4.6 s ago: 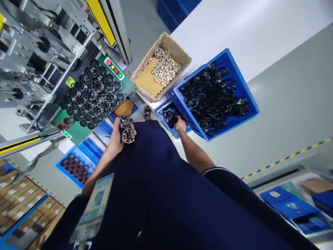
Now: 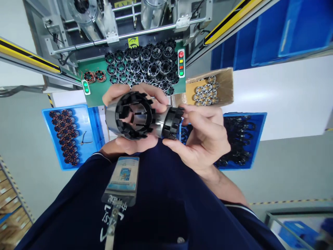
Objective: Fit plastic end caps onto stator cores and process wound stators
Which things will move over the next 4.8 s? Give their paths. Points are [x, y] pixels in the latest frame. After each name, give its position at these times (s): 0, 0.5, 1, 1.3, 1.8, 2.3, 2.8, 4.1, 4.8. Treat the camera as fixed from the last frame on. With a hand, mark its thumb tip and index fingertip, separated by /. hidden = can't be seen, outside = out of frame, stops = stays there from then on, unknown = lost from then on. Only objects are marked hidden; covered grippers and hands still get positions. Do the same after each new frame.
steel stator core: hidden [121, 123] [133, 116] [137, 114] [125, 107] [124, 90] [127, 89] [123, 57] [124, 57]
steel stator core: hidden [156, 127] [144, 126] [142, 129] hidden hidden hidden hidden hidden
black plastic end cap: hidden [131, 121] [140, 115] [143, 112] [121, 108] [124, 89] [127, 88] [123, 56] [124, 56]
black plastic end cap: [173, 124] [169, 129] [155, 125] [147, 129] hidden hidden hidden hidden hidden
right hand: [157, 142]/[187, 117] [159, 146]/[178, 119] [148, 135]/[150, 109] [155, 136]/[151, 90] [153, 122]/[152, 111] [159, 127]/[158, 123] [163, 125]/[161, 123] [169, 128]/[166, 126] [166, 125]/[164, 123]

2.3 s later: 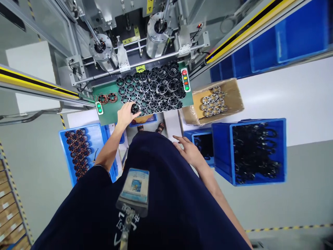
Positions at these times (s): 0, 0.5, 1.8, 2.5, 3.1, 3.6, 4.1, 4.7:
steel stator core: [135, 108] [138, 107] [133, 80] [133, 80] [123, 85] stops
black plastic end cap: [135, 108] [138, 106] [133, 80] [133, 79] [123, 85] [124, 83] stops
left hand: [139, 112]/[135, 104] [141, 111]/[138, 104] [138, 88]/[133, 76] [136, 90]/[132, 74] [130, 89]/[123, 81] [129, 89]/[122, 80] [125, 95]/[118, 88] [117, 113]/[116, 114]
right hand: [173, 142]/[171, 137] [177, 140]/[173, 137] [183, 142]/[179, 140] [180, 139]/[176, 136] [178, 138]/[174, 135] [177, 135]/[174, 132] [168, 132]/[165, 128] [134, 120]/[136, 117]

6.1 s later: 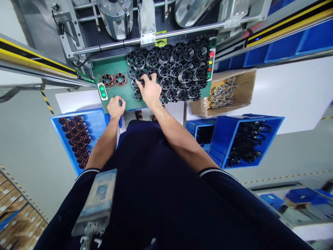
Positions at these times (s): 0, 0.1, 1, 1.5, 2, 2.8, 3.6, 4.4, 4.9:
left hand: [122, 100]/[121, 102] [121, 100]/[121, 102] [140, 83]/[135, 72] [140, 80]/[130, 74] [139, 81]/[130, 70] [145, 80]/[136, 62] [144, 84]/[135, 63] [135, 85]/[130, 70] [141, 115]/[134, 113]
right hand: [137, 79]/[145, 78] [137, 78]/[145, 78] [159, 112]/[156, 108] [167, 126]/[168, 123] [168, 127]/[170, 123] [171, 130]/[172, 127] [172, 131]/[173, 129] [174, 130]/[175, 128] [201, 93]/[201, 80]

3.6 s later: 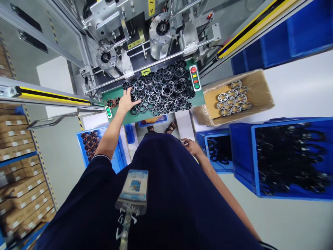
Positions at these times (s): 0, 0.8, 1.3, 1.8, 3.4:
left hand: [141, 103]/[132, 89] [133, 104]/[128, 95] [139, 128]/[134, 126] [162, 142]/[159, 140] [232, 109]/[228, 102]
right hand: [179, 145]/[181, 142] [179, 142]/[181, 140] [196, 103]/[194, 92] [192, 101]/[196, 87] [259, 133]/[261, 126]

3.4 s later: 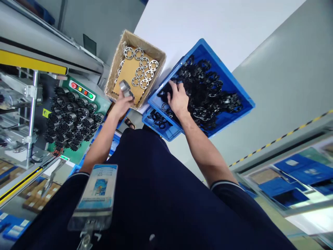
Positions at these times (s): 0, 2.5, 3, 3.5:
steel stator core: [125, 87] hidden hidden [62, 216]
steel stator core: [129, 96] hidden hidden [73, 228]
black plastic end cap: hidden [51, 249] [53, 249] [60, 225]
right hand: [169, 93]/[169, 83] [72, 246]/outside [71, 246]/outside [71, 231]/[38, 238]

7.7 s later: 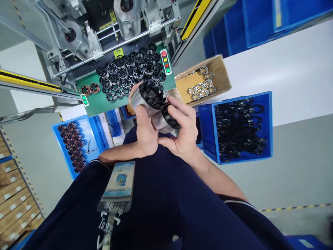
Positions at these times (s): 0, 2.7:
steel stator core: [162, 122] [161, 115]
black plastic end cap: [171, 116] [161, 117]
right hand: [154, 145]/[167, 109] [190, 126]/[191, 127]

